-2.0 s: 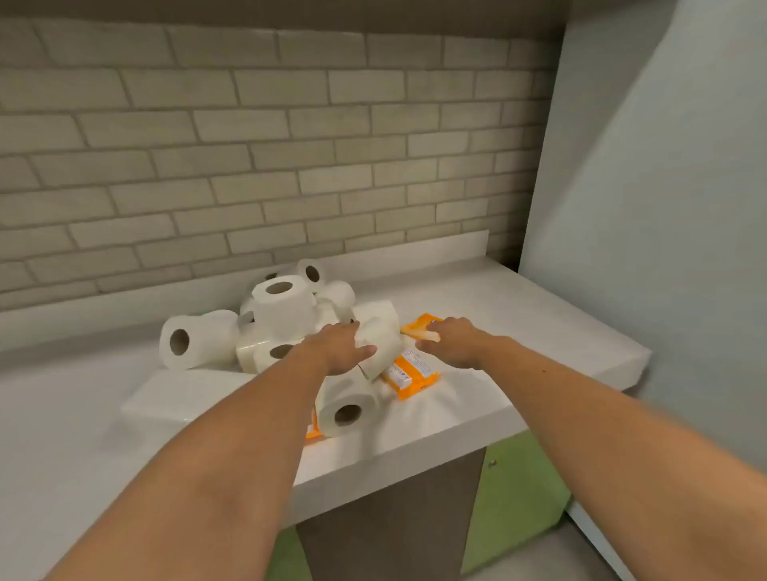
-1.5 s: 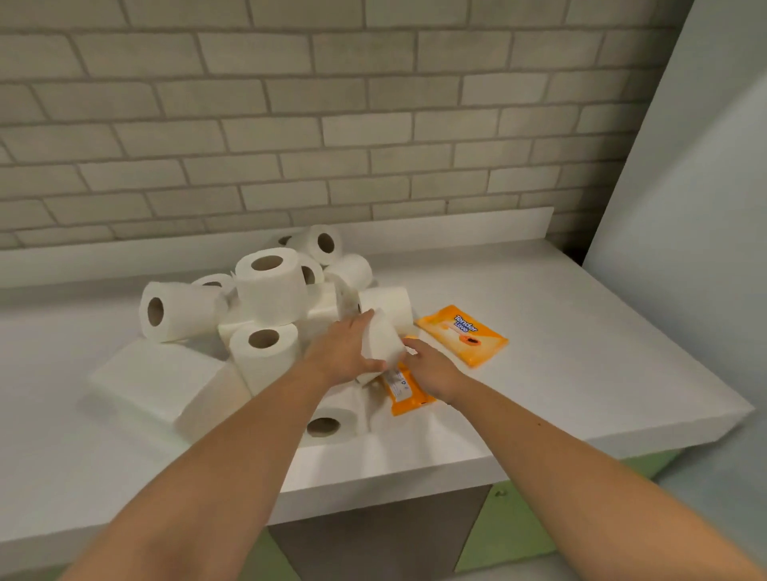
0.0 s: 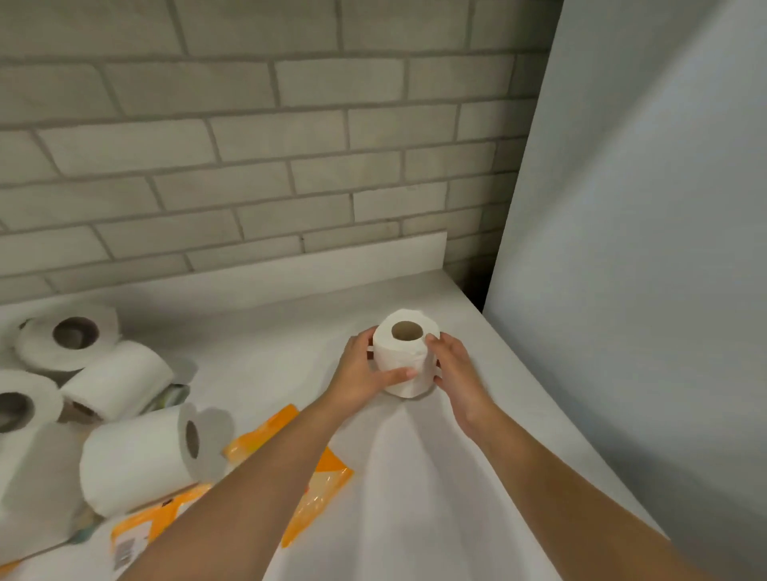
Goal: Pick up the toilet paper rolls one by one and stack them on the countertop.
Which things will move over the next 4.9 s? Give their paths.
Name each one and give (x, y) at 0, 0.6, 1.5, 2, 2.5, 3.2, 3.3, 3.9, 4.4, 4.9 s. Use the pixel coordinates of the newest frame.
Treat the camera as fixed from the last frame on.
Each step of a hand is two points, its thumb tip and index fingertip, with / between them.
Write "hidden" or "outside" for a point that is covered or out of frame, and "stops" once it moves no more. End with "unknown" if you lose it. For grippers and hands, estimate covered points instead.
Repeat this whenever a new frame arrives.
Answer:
white toilet paper roll: (406, 352) (430, 293) (423, 267) (425, 266) (420, 276) stops
white toilet paper roll: (141, 459) (141, 459) (141, 459) (141, 459) (141, 459) (172, 441) (178, 430) (312, 329) (411, 245) (424, 231)
left hand: (420, 372)/(391, 329) (423, 287)/(415, 285) (424, 255)/(407, 270) (416, 254)/(400, 267) (316, 320)/(312, 314) (187, 426)/(121, 401) (178, 415)/(121, 393) (289, 302)/(295, 310) (432, 256)/(390, 235) (446, 234)/(412, 221)
right hand: (427, 335)/(431, 331) (439, 284)/(445, 277) (438, 251)/(433, 260) (442, 258)/(438, 268) (359, 329)/(356, 330) (211, 433)/(210, 415) (203, 430)/(218, 403) (334, 303)/(333, 302) (436, 218)/(427, 223) (448, 204)/(441, 206)

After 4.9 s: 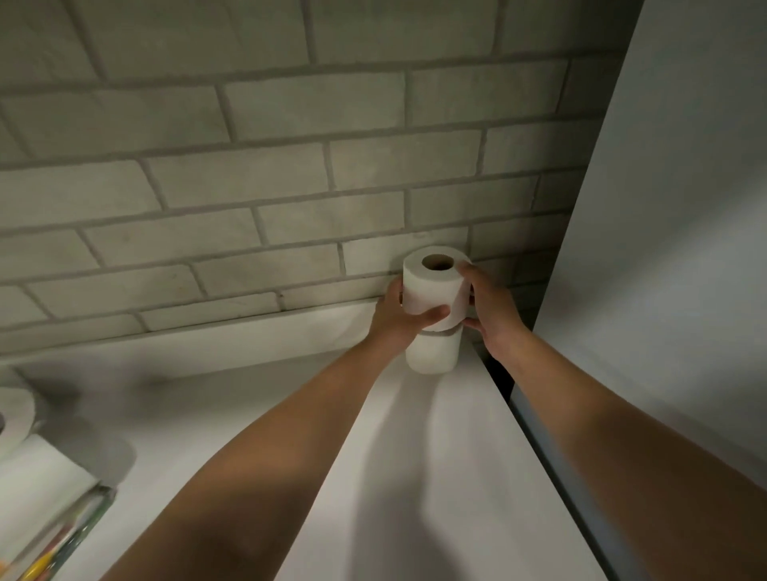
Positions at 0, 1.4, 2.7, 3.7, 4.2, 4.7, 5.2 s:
white toilet paper roll: (36, 491) (36, 491) (66, 462) (148, 415) (209, 407) (336, 384) (362, 362)
white toilet paper roll: (14, 419) (14, 419) (14, 419) (46, 430) (125, 402) (259, 393) (269, 381)
left hand: (458, 307)/(419, 278) (375, 334)/(368, 327) (48, 492)/(9, 440) (45, 441)/outside (130, 438)/(95, 369) (265, 438)/(244, 360) (305, 408)/(287, 358)
right hand: (463, 265)/(452, 268) (423, 317)/(419, 316) (29, 465)/(56, 471) (107, 448)/(139, 409) (169, 427)/(218, 374) (300, 399)/(363, 349) (336, 368)/(390, 343)

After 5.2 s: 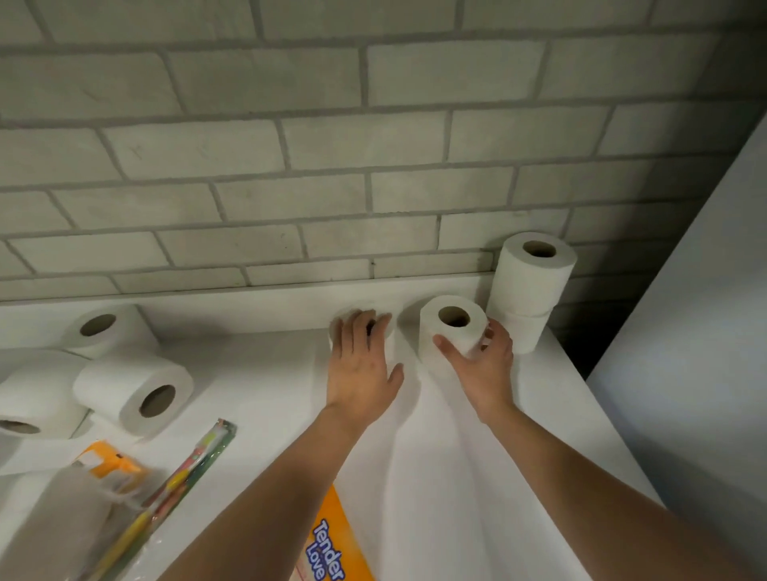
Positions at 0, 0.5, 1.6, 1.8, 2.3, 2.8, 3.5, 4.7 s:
white toilet paper roll: (452, 333) (462, 320) (455, 323) stops
white toilet paper roll: (363, 341) (361, 342) (363, 344) (362, 341) (392, 325) stops
white toilet paper roll: (134, 392) (134, 392) (134, 392) (134, 392) (134, 392) (134, 392) (134, 392) (208, 357)
left hand: (397, 370)/(382, 322) (461, 321)/(435, 293) (363, 333)/(334, 313) (361, 336)/(342, 331) (393, 320)/(392, 317) (395, 312)/(384, 311) (383, 314)/(365, 323) (184, 345)/(143, 342)
right hand: (435, 336)/(479, 318) (472, 320)/(480, 323) (399, 349)/(396, 347) (380, 342)/(391, 339) (408, 331)/(401, 344) (408, 326)/(401, 329) (407, 336)/(403, 349) (197, 380)/(227, 347)

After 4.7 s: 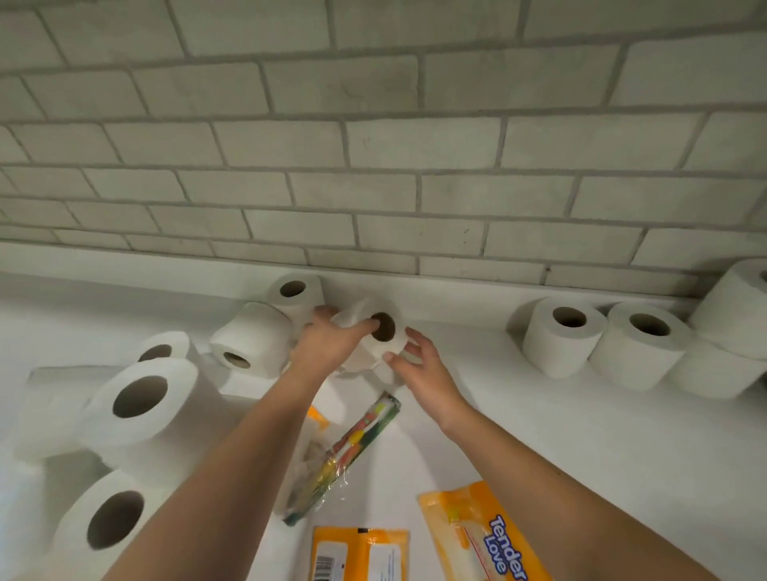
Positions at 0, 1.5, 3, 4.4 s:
white toilet paper roll: (370, 333) (691, 297) (678, 302) (678, 302)
left hand: (378, 320)/(334, 310) (687, 293)/(661, 275) (647, 309)/(619, 307) outside
right hand: (386, 352)/(405, 328) (684, 314)/(723, 290) (668, 349)/(688, 328) outside/(268, 580)

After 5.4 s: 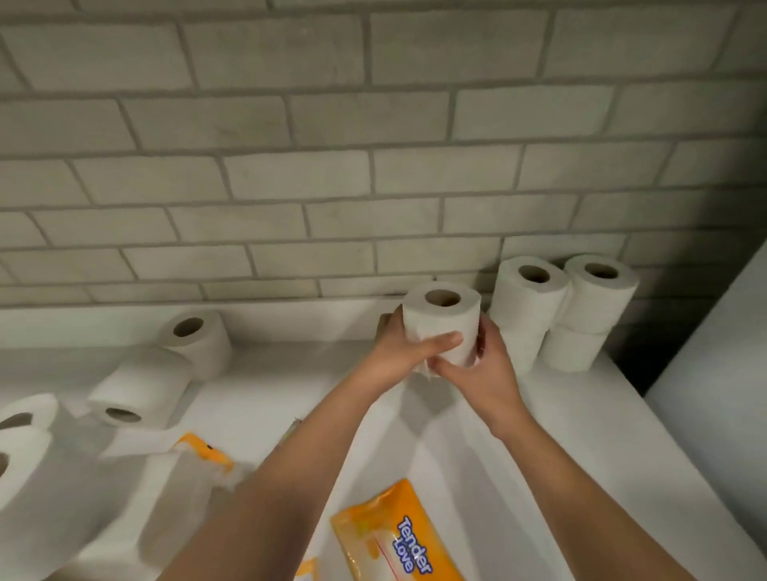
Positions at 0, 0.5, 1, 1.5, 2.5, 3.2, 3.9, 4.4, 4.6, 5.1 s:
white toilet paper roll: (441, 325) (466, 292) (463, 296) stops
white toilet paper roll: (48, 503) (48, 503) (48, 503) (48, 503) (48, 503) (2, 506) (269, 401) (463, 419) (473, 410) (464, 383)
left hand: (458, 342)/(444, 310) (467, 302)/(452, 281) (448, 303)/(443, 284) (451, 304)/(443, 282) (309, 404)/(311, 388) (37, 518)/outside (299, 419)/(244, 371) (484, 440)/(447, 390) (497, 427)/(450, 381) (476, 381)/(436, 366)
right hand: (426, 355)/(456, 306) (437, 308)/(489, 276) (442, 320)/(492, 287) (443, 322)/(496, 289) (366, 385)/(364, 386) (43, 488)/(73, 453) (300, 393)/(306, 388) (492, 410)/(489, 403) (501, 401)/(490, 389) (494, 363)/(482, 367)

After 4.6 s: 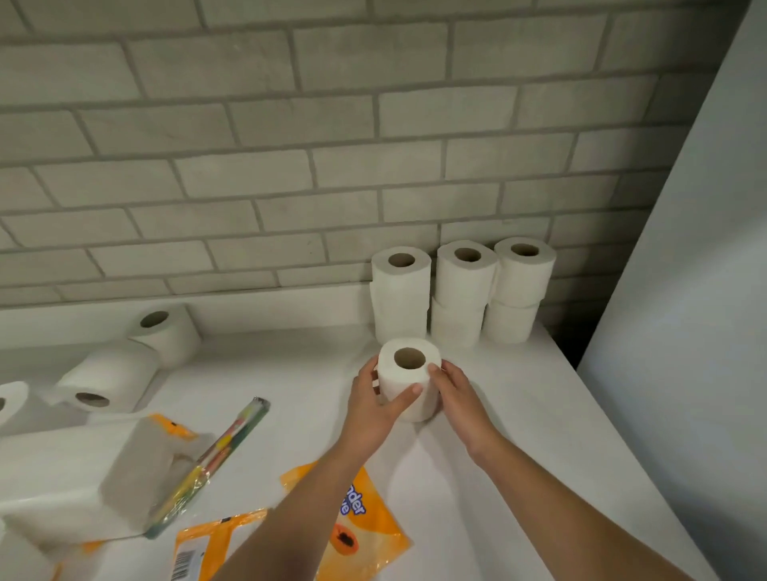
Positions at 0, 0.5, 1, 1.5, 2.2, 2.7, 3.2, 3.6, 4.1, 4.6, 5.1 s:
white toilet paper roll: (410, 377) (406, 356) stops
white toilet paper roll: (19, 556) (19, 556) (19, 556) (19, 556) outside (14, 512) (275, 389) (442, 396) (502, 388) (525, 359) (526, 347)
left hand: (425, 387)/(390, 353) (412, 351)/(380, 342) (412, 350)/(390, 343) (331, 377)/(330, 373) outside outside (280, 418)/(198, 384) (487, 432)/(415, 376) (539, 400)/(490, 360) (533, 350)/(502, 332) (547, 342)/(497, 330)
right hand: (429, 366)/(424, 358) (427, 334)/(424, 342) (428, 339)/(430, 341) (372, 376)/(368, 369) (92, 538)/(98, 547) (37, 524)/(41, 539) (310, 421)/(289, 419) (484, 427)/(479, 399) (548, 382)/(528, 379) (551, 344)/(547, 340) (555, 325)/(552, 323)

